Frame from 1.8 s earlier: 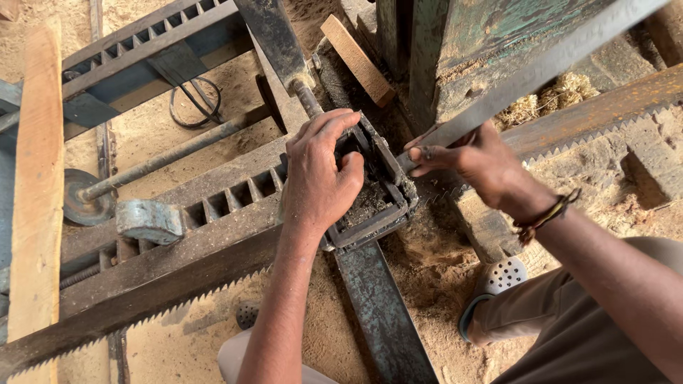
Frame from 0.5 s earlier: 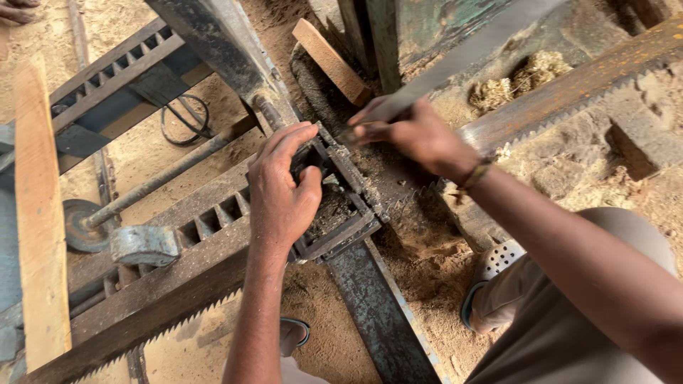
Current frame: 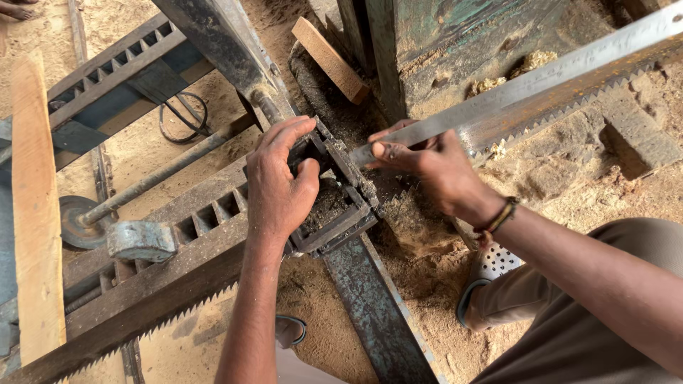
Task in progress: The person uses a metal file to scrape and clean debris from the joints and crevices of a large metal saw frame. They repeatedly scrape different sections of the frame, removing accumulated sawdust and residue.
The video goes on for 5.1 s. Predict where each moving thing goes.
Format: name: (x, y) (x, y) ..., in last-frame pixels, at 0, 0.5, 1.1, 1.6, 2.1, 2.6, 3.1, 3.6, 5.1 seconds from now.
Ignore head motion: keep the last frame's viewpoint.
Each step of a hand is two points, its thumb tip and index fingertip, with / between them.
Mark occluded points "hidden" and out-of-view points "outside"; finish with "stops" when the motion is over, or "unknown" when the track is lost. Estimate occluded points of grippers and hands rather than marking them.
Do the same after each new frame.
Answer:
long steel ruler: (528, 85) (524, 89) (513, 93) (494, 92) (487, 84) (481, 116) (491, 112) (499, 113) (412, 99)
right hand: (385, 153)/(377, 141) (377, 145)/(377, 135) (382, 163)/(383, 156) (381, 154)/(383, 145) (377, 152)/(376, 143) (381, 167)/(388, 161) (384, 157)/(389, 149) (395, 180)/(397, 166) (372, 165)/(371, 163)

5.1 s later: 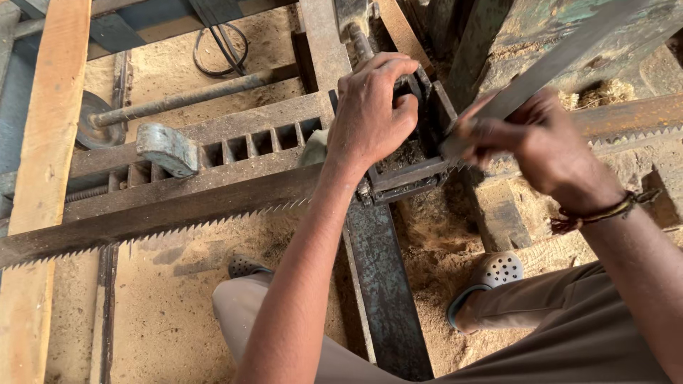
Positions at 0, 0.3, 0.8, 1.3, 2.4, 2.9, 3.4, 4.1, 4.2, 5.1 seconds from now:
long steel ruler: (550, 66) (553, 61) (498, 44) (603, 46) (568, 73) (556, 35) (469, 10) (412, 16) (419, 15) outside
left hand: (399, 99)/(411, 71) (400, 97)/(407, 66) (396, 95)/(400, 63) (413, 98)/(401, 64) (417, 113)/(408, 58) (411, 112)/(401, 56) (426, 80)/(414, 48) (424, 67)/(415, 48) (426, 60)/(415, 51) (421, 40)/(410, 3)
right hand: (475, 125)/(472, 124) (501, 105)/(491, 102) (470, 100)/(469, 111) (641, 35)/(616, 55) (564, 72)/(555, 80) (559, 37)/(546, 38) (456, 6)/(454, 1) (440, 35)/(441, 38) (447, 37)/(446, 43) (466, 41)/(468, 43)

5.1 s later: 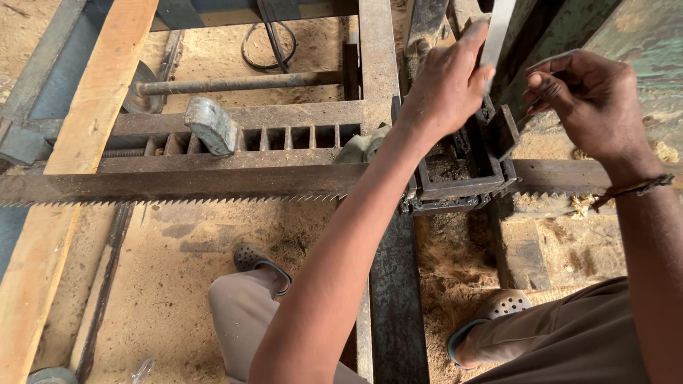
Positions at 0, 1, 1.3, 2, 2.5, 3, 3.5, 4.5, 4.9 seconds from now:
long steel ruler: (498, 27) (514, 47) (396, 30) (293, 104) (476, 48) (534, 80) (418, 232) (588, 204) (548, 179)
left hand: (488, 68)/(485, 32) (505, 120)/(502, 109) (424, 90)/(419, 84) (361, 157)/(354, 149) (443, 136)/(442, 135) (427, 147)/(436, 149) (387, 234)/(393, 237) (412, 201)/(395, 172) (413, 199)/(400, 177)
right hand: (536, 78)/(536, 80) (513, 88)/(509, 83) (512, 85)/(508, 86) (531, 72)/(528, 74) (524, 73)/(518, 42) (670, 58)/(639, 51) (490, 282)/(474, 238) (584, 211)/(553, 198) (550, 179)/(534, 176)

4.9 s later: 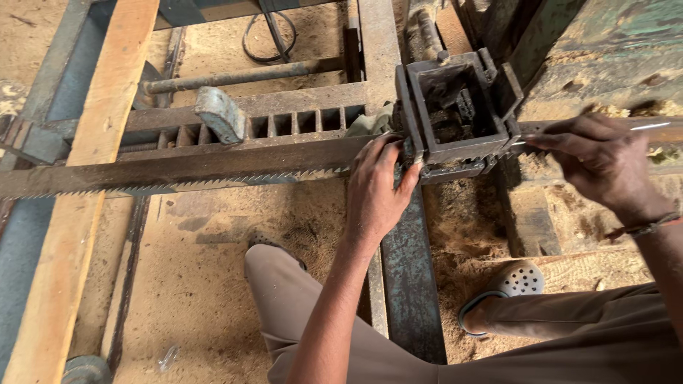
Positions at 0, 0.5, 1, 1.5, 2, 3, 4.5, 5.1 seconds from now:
long steel ruler: (550, 140) (526, 151) (469, 193) (481, 216) (521, 256) (517, 254) (477, 264) (444, 251)
left hand: (418, 165)/(404, 146) (418, 172)/(413, 167) (423, 187)/(423, 181) (418, 183)/(411, 177) (465, 180)/(467, 200) (394, 115)/(398, 133) (400, 112)/(399, 130) (401, 112)/(396, 133)
right hand: (551, 140)/(535, 138) (540, 147)/(529, 149) (517, 210)/(500, 204) (498, 228)/(477, 217) (507, 220)/(473, 205) (499, 219)/(467, 202) (457, 204)/(442, 186) (431, 176)/(428, 179)

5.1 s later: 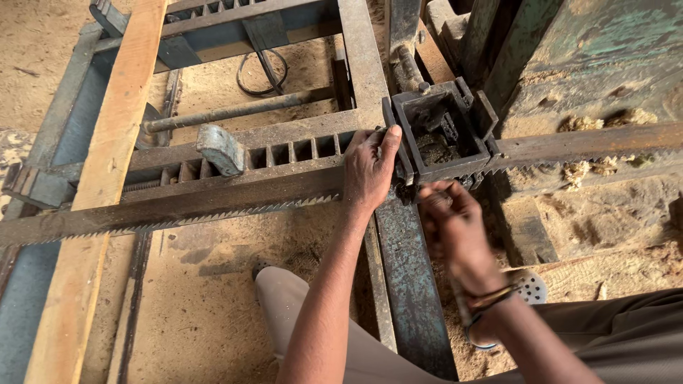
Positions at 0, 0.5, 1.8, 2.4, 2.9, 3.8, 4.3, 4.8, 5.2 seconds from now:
long steel ruler: (446, 261) (459, 276) (460, 259) (513, 253) (583, 175) (569, 145) (592, 56) (548, 46) (499, 52)
right hand: (427, 190)/(425, 194) (441, 216)/(428, 203) (431, 199)/(416, 188) (516, 278)/(502, 257) (571, 186)/(567, 173) (616, 191)/(582, 145) (602, 37)/(569, 70) (507, 36)/(494, 57) (475, 65)/(479, 89)

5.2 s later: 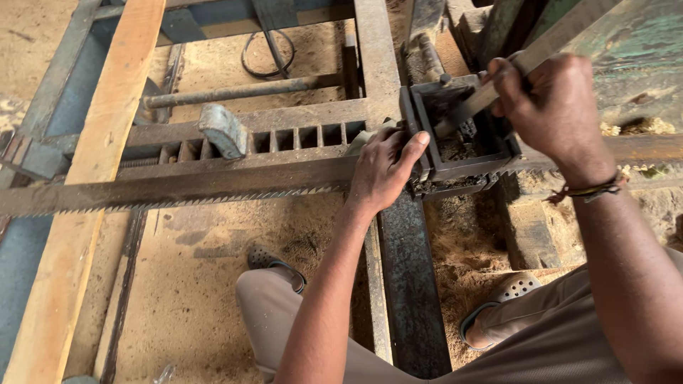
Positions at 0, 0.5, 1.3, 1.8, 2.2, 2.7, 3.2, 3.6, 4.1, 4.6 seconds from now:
long steel ruler: (534, 55) (521, 57) (522, 67) (515, 53) (542, 107) (540, 111) (529, 174) (497, 122) (524, 65) (519, 68)
right hand: (506, 68)/(507, 93) (504, 67)/(524, 106) (525, 53)/(549, 97) (488, 66)/(497, 74) (477, 126)/(465, 113) (489, 123)/(484, 108) (489, 151)/(473, 135) (473, 122)/(469, 116) (484, 108)/(488, 101) (467, 103)/(465, 92)

